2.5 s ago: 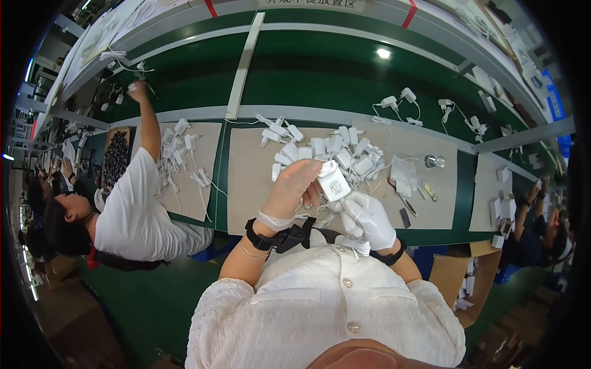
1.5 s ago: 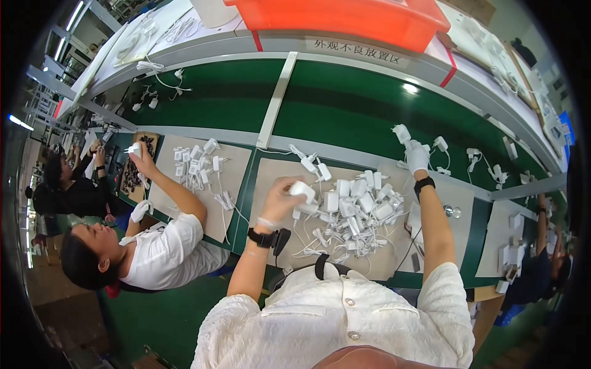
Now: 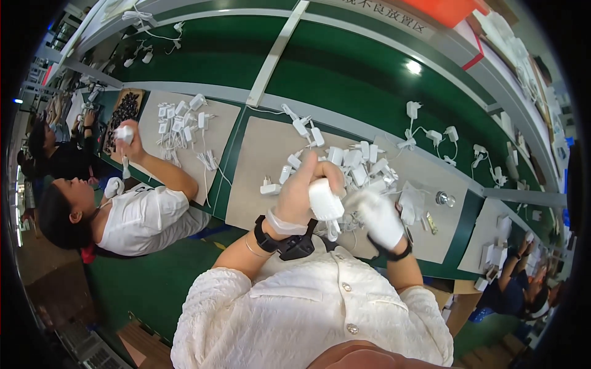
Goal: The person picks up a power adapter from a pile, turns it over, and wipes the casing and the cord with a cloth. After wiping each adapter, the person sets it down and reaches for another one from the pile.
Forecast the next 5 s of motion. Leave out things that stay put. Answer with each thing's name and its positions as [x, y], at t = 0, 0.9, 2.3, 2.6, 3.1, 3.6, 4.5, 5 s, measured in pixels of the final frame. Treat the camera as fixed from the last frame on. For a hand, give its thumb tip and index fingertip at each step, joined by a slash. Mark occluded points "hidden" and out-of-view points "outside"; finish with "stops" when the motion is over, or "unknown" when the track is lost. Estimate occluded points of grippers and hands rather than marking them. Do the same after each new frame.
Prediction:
white power adapter with cord: [325, 199] [356, 212] [346, 171] [358, 190] [377, 226] [369, 235] [374, 236] [377, 244]
white power adapter with cord: hidden hidden [323, 181] [316, 193] [335, 216] [329, 221] [332, 231] [333, 234]
left hand: [307, 153]/[333, 191] [344, 186]/[366, 180] [345, 188]/[346, 153] [342, 205]/[347, 178] [356, 232]/[362, 203] [352, 238]/[359, 206] [354, 247]/[362, 216] [354, 251]/[361, 221]
right hand: [355, 200]/[352, 198] [354, 210]/[342, 205] [353, 202]/[343, 203] [412, 189]/[421, 180] [416, 208]/[419, 192] [391, 220]/[388, 205] [363, 232]/[359, 223] [375, 230]/[363, 226]

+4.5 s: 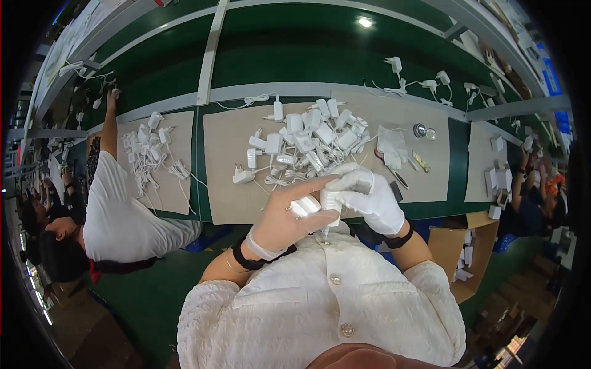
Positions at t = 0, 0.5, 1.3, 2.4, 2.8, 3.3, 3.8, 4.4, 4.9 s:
white power adapter with cord: [331, 203] [333, 207] [363, 62] [410, 55] stops
white power adapter with cord: [304, 207] [306, 209] [262, 181] [271, 167] [282, 175] [287, 178] [282, 188] [289, 185] [276, 181]
left hand: [333, 218]/[333, 181] [335, 222]/[335, 186] [219, 159]/[271, 142] [237, 142]/[270, 139] [252, 162]/[282, 153] [268, 167]/[287, 166] [262, 172]/[283, 167] [264, 160]/[291, 165] [265, 154]/[288, 162]
right hand: [338, 198]/[331, 189] [352, 193]/[337, 191] [358, 68]/[360, 65] [274, 207]/[285, 191] [283, 204]/[295, 198] [283, 209]/[290, 193] [322, 185]/[331, 173] [400, 132]/[415, 117] [319, 220]/[316, 210]

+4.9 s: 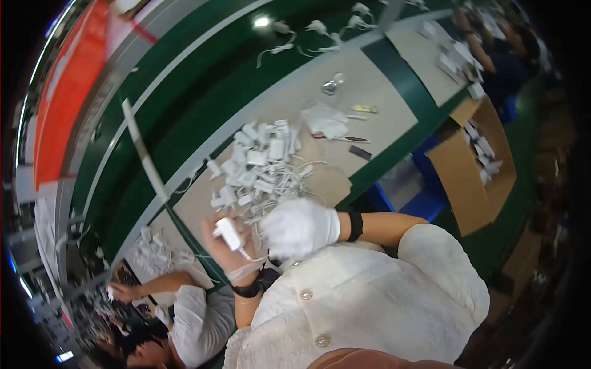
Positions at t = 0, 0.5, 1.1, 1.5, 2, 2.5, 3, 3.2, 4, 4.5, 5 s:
white power adapter with cord: [229, 233] [253, 226] [256, 219] [253, 227] [248, 241] [244, 255] [223, 259] [229, 249] [214, 249] [234, 213] [250, 136]
small red-tipped brush: [332, 137] [330, 125] [349, 87] [341, 87] [245, 226] [237, 245] [310, 133] [311, 144] stops
left hand: [207, 218]/[227, 213] [227, 205]/[250, 205] [230, 200]/[252, 198] [225, 210]/[247, 207] [217, 220]/[242, 217] [219, 234]/[238, 229] [196, 248]/[215, 238] [205, 240]/[224, 228] [178, 248]/[196, 231] [204, 227]/[211, 200] [218, 228]/[219, 229]
right hand: [283, 244]/[276, 236] [348, 131]/[345, 126] [358, 98]/[352, 79] [355, 94]/[345, 77] [282, 214]/[249, 213] [275, 245]/[240, 250] [316, 138]/[300, 122] [252, 209]/[235, 189] [242, 265]/[246, 251] [261, 222]/[257, 240] [260, 132]/[264, 134]

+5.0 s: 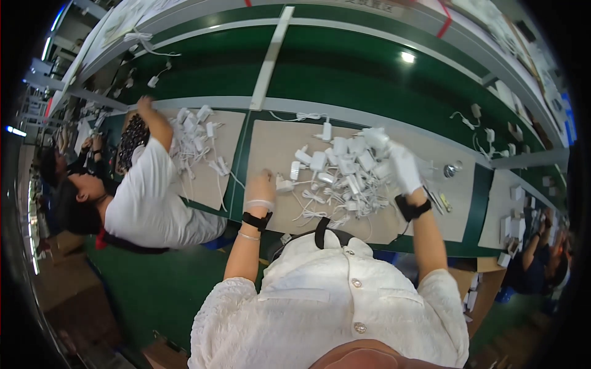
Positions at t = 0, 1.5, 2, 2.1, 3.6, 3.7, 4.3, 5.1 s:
white power adapter with cord: [375, 139] [440, 103] stops
white power adapter with cord: [284, 185] [336, 206] [376, 178] [387, 188] [406, 91] stops
white power adapter with cord: hidden hidden hidden hidden [353, 171] [355, 176] [359, 183] [385, 139]
white power adapter with cord: hidden hidden hidden hidden [295, 171] [295, 171] [295, 171] [313, 158]
left hand: [277, 173]/[273, 174] [323, 179]/[338, 176] [318, 152]/[311, 147] [319, 160]/[314, 151] [327, 173]/[337, 140] [328, 171]/[339, 141] [345, 156]/[357, 159] [309, 163]/[308, 150]
right hand: [393, 148]/[388, 150] [349, 220]/[344, 217] [389, 199]/[375, 217] [393, 208]/[373, 214] [336, 196]/[350, 193] [340, 195]/[354, 192] [372, 189]/[362, 198] [390, 155]/[378, 158]

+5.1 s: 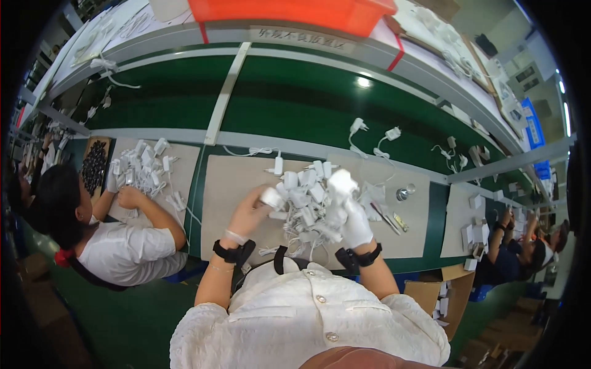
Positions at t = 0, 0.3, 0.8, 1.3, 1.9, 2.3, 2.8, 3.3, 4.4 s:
white power adapter with cord: [342, 183] [333, 123] [372, 133] stops
white power adapter with cord: [272, 197] [264, 203] [252, 212] stops
white power adapter with cord: hidden hidden hidden [309, 181] [327, 224] [332, 228] [319, 237] [326, 238] [354, 118]
white power adapter with cord: hidden hidden [301, 242] [300, 227] [275, 219] [283, 228] [280, 235] [284, 224] [274, 212]
left hand: [267, 202]/[266, 189] [282, 208]/[287, 195] [299, 188]/[292, 181] [298, 222]/[299, 213] [289, 223]/[289, 196] [304, 232]/[304, 207] [294, 229]/[296, 210] [296, 216]/[300, 208] [265, 220]/[280, 186]
right hand: [348, 193]/[336, 196] [344, 134]/[339, 136] [308, 202]/[315, 203] [302, 197]/[307, 198] [341, 237]/[323, 232] [336, 239]/[313, 254] [320, 247]/[323, 247] [331, 235]/[328, 245] [301, 217]/[303, 219]

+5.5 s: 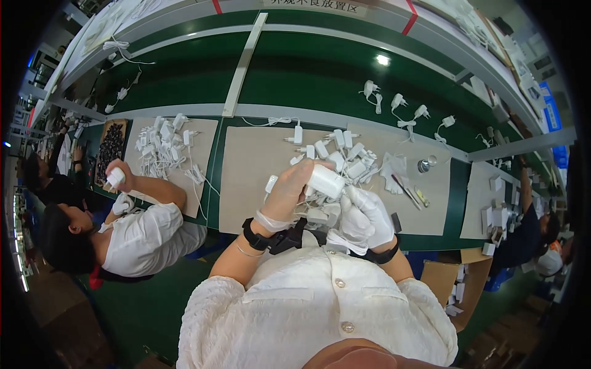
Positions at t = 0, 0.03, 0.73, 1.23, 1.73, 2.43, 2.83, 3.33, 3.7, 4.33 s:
white power adapter with cord: [326, 182] [325, 181] [335, 165] [330, 158] [362, 97] [347, 92] stops
white power adapter with cord: hidden hidden hidden hidden [296, 181] [307, 164] [317, 170] [372, 146] [357, 157] [361, 166]
left hand: [309, 164]/[328, 171] [310, 164]/[328, 173] [302, 173]/[285, 168] [301, 155]/[290, 150] [296, 187]/[301, 166] [294, 166]/[306, 140] [313, 176]/[311, 154] [305, 171]/[300, 171] [320, 160]/[337, 170] [313, 186]/[311, 154]
right hand: [350, 191]/[342, 209] [353, 190]/[344, 209] [341, 192]/[337, 200] [342, 181]/[336, 188] [370, 106]/[371, 106] [333, 181]/[320, 194] [324, 188]/[313, 190] [371, 165]/[368, 175] [367, 173]/[365, 191] [335, 179]/[331, 183]

